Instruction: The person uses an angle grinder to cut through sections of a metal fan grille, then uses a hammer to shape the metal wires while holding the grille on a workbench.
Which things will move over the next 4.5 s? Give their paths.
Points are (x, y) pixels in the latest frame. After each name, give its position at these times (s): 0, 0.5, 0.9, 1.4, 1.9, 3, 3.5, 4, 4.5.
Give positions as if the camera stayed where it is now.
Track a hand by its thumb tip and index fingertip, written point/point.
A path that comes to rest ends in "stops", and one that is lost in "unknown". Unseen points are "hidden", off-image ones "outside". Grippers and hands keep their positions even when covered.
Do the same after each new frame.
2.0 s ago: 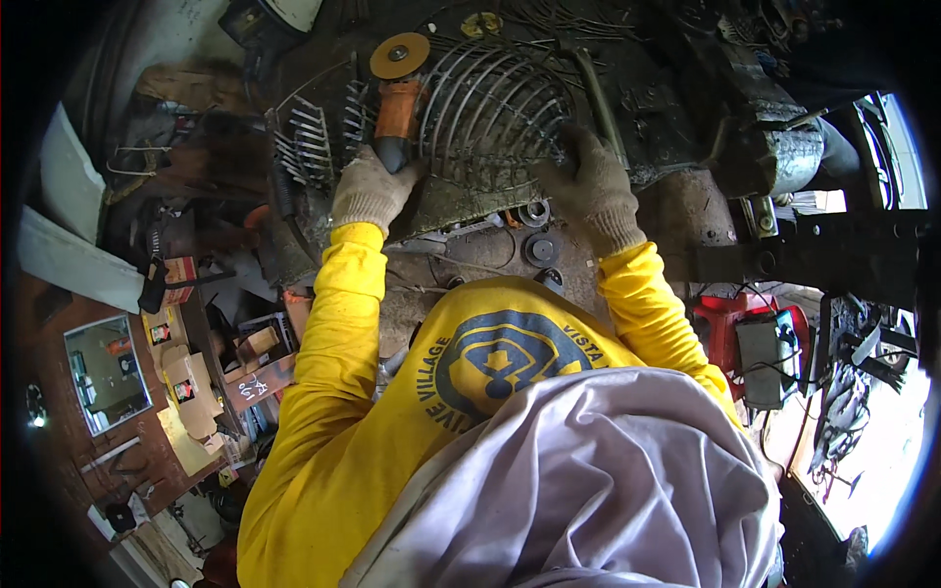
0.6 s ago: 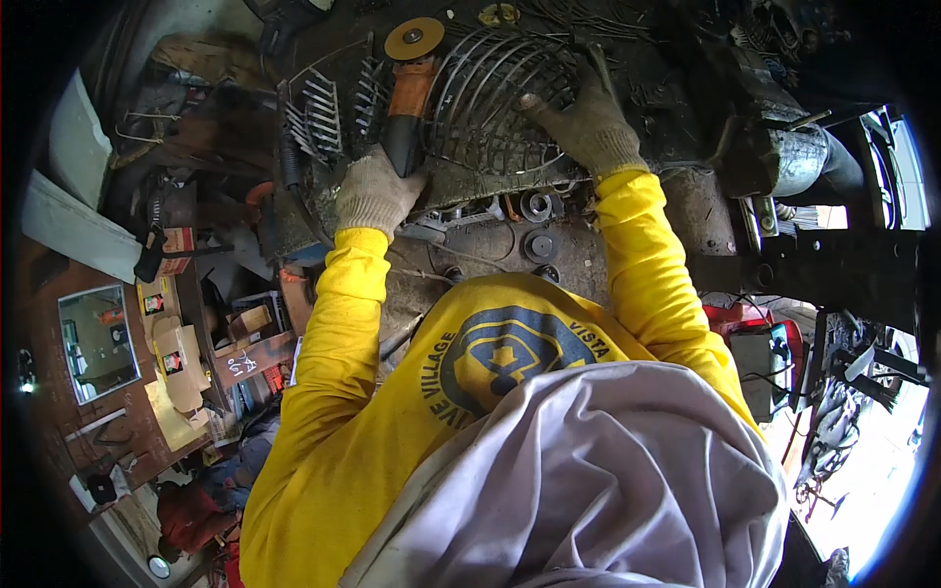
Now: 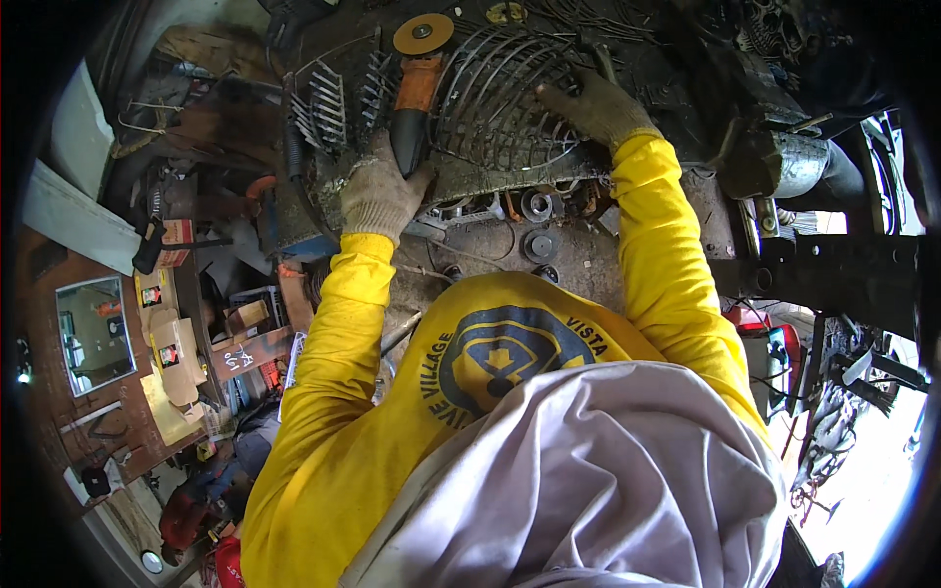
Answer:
domed metal wire grille: (509, 100) (514, 99) (508, 94) (496, 96) (416, 116) (452, 120) (453, 144) (475, 284) (498, 385)
metal-handled hammer: (606, 62) (606, 62) (606, 62) (606, 62) (606, 62) (658, 138) (618, 135) (587, 413) (594, 427)
left hand: (425, 169)/(377, 136) (427, 174)/(385, 129) (427, 169)/(386, 118) (441, 165)/(393, 94) (350, 119)/(350, 109) (362, 117)/(373, 103) (363, 105)/(403, 103) (416, 254)/(402, 156) (508, 378)/(498, 333)
right hand: (537, 93)/(580, 72) (550, 100)/(587, 80) (536, 149)/(580, 85) (523, 184)/(543, 117) (597, 160)/(639, 132) (608, 158)/(624, 158) (564, 145)/(577, 138) (558, 364)/(592, 348) (536, 416)/(565, 410)

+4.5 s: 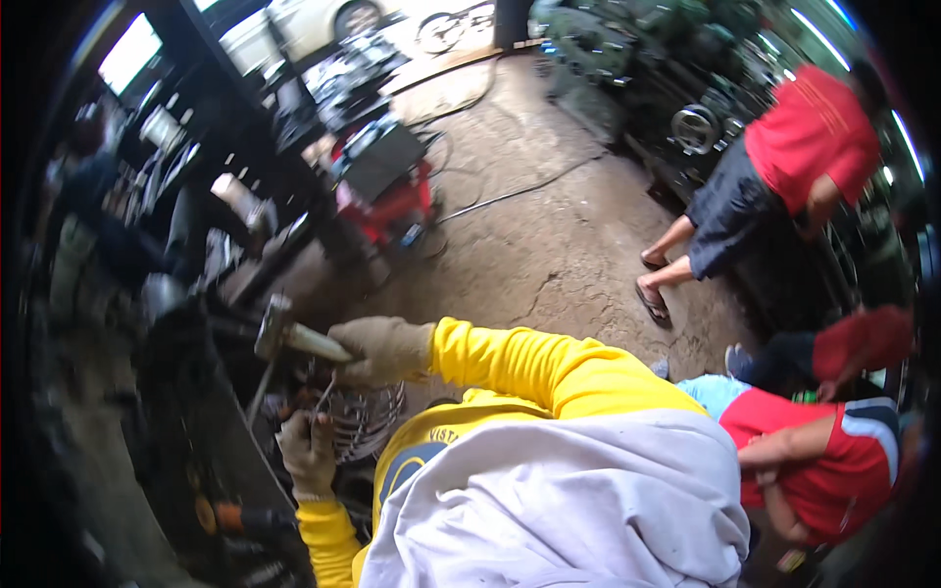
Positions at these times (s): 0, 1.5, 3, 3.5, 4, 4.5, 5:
domed metal wire grille: (360, 416) (371, 372) (337, 400) (326, 412) (330, 413) (325, 412) (316, 422)
metal-handled hammer: (306, 340) (518, 339) (392, 374) (379, 344) (366, 306) (373, 383) (399, 378)
left hand: (325, 416)/(321, 432) (355, 387)/(355, 392) (320, 417)/(330, 426) (305, 430)/(316, 435) (295, 447)/(310, 453) (311, 438)/(317, 446) (305, 453)/(315, 464)
right hand: (339, 382)/(337, 358) (476, 373)/(456, 364) (415, 404)/(398, 385) (397, 378)/(374, 353) (371, 375)/(365, 330) (405, 406)/(388, 386) (411, 407)/(394, 391)

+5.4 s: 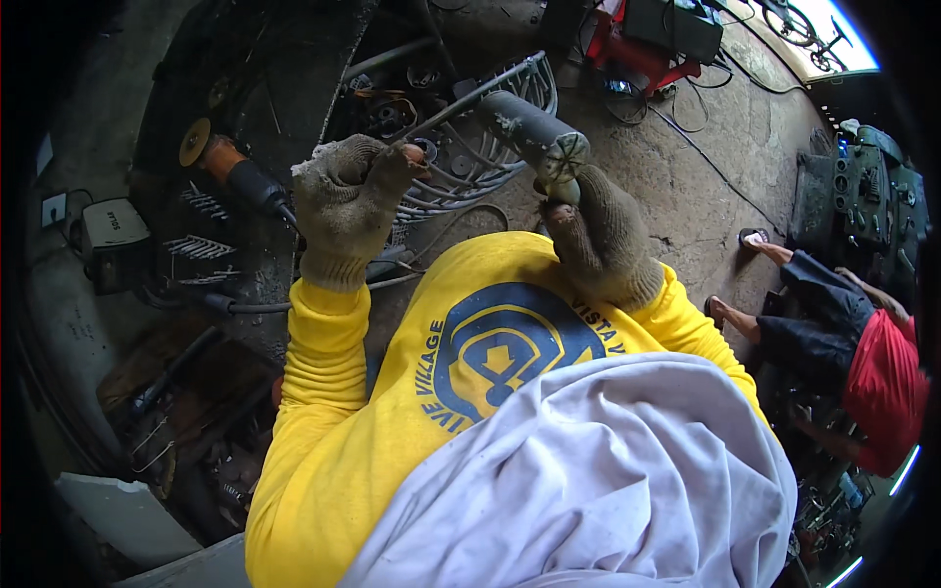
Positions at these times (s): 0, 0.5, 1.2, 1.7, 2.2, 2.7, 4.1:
domed metal wire grille: (470, 144) (451, 119) (461, 120) (454, 130) (465, 150) (468, 149) (467, 176)
metal-handled hammer: (547, 153) (613, 174) (551, 164) (590, 163) (613, 125) (601, 120) (610, 90)
left hand: (416, 147)/(409, 162) (389, 129)/(382, 157) (417, 142)/(404, 159) (390, 137)/(385, 155) (365, 159)/(371, 180) (362, 157)/(366, 174) (430, 183)/(413, 196)
right hand: (554, 208)/(547, 168) (583, 219)/(575, 200) (546, 218)/(550, 184) (578, 216)/(565, 186) (553, 184)/(568, 148) (555, 177)/(564, 148) (569, 119)/(558, 98)

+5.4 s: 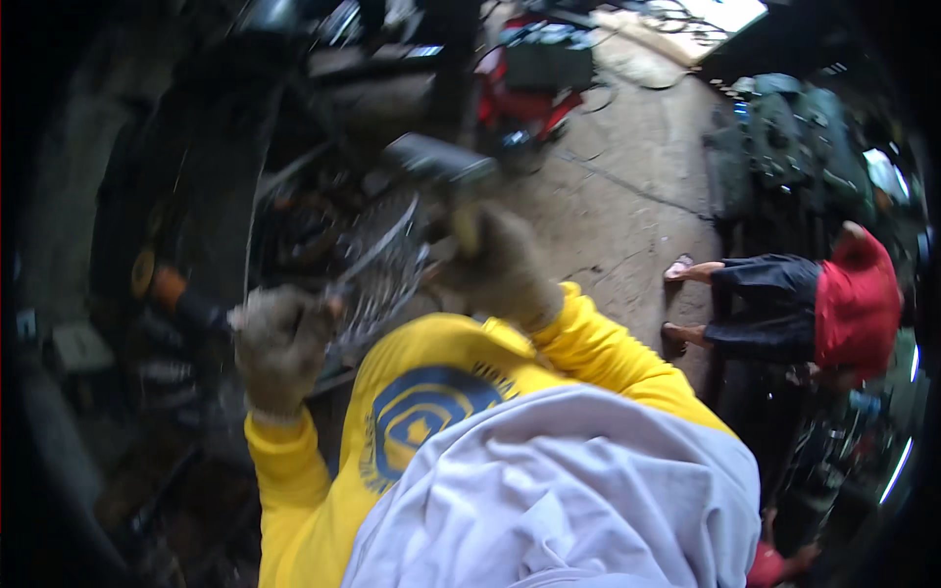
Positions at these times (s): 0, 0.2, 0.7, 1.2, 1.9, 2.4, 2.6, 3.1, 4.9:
domed metal wire grille: (376, 272) (386, 311) (367, 288) (349, 264) (354, 255) (346, 217) (331, 219) (267, 254) (304, 274)
metal-handled hammer: (456, 191) (372, 235) (389, 173) (448, 177) (438, 178) (436, 174) (430, 185) (445, 203) (444, 246)
left hand: (336, 296)/(320, 317) (352, 307)/(340, 318) (334, 300)/(317, 306) (248, 283)/(274, 287) (254, 266)/(267, 254) (288, 281)/(308, 250) (265, 284)/(290, 248) (220, 301)/(221, 305) (223, 306)/(231, 296)
right hand: (424, 277)/(437, 218) (397, 280)/(398, 237) (396, 243)/(391, 210) (437, 178)/(424, 170) (428, 168)/(416, 172) (419, 180)/(409, 182) (418, 186)/(410, 182) (436, 217)/(431, 210) (443, 266)/(448, 270)

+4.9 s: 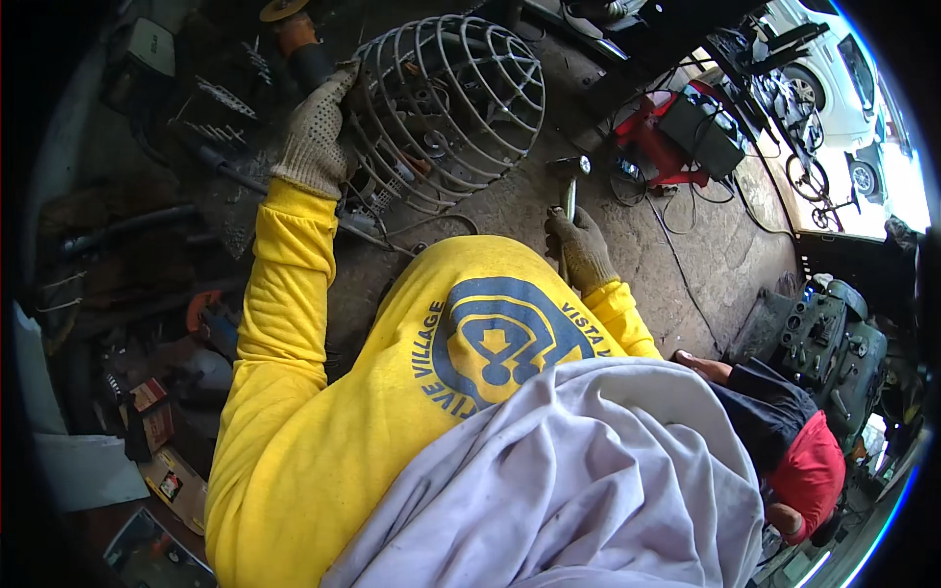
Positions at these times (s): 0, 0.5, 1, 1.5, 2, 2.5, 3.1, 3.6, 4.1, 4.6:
domed metal wire grille: (445, 113) (455, 115) (442, 103) (423, 88) (392, 87) (372, 76) (369, 56) (391, 14) (414, 18) (416, 20)
metal-handled hammer: (570, 194) (578, 199) (579, 200) (561, 191) (536, 182) (527, 45) outside outside stops
left hand: (346, 75)/(358, 75) (355, 84)/(381, 81) (340, 85)/(355, 80) (305, 94)/(320, 79) (283, 93)/(292, 87) (265, 91)/(284, 79) (274, 60)/(288, 57) outside/(326, 7) outside (381, 1)/outside
right hand: (554, 209)/(551, 216) (563, 213)/(559, 221) (564, 214)/(560, 225) (547, 208)/(546, 217) (520, 201)/(523, 211) (510, 55)/(516, 55) outside outside (456, 45)/(457, 24) (480, 14)/(454, 21)

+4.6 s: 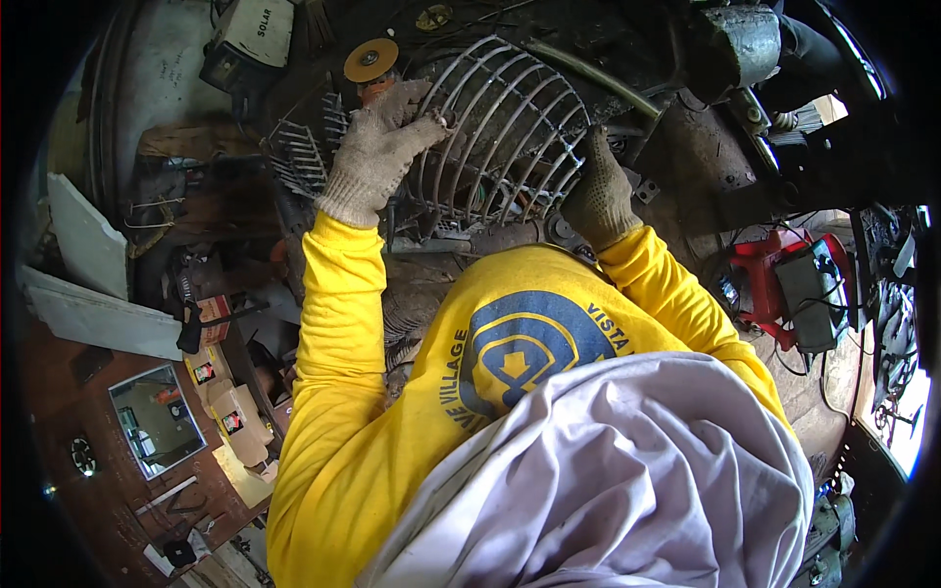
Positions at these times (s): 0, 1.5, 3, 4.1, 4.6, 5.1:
left hand: (440, 126)/(430, 92) (492, 172)/(416, 82) (510, 173)/(459, 93) (511, 160)/(449, 90) (513, 165)/(452, 92) (455, 121)/(415, 90)
right hand: (583, 134)/(559, 124) (585, 134)/(558, 129) (551, 147)/(542, 138) (556, 158)/(544, 146) (557, 156)/(547, 151) (559, 152)/(544, 140)

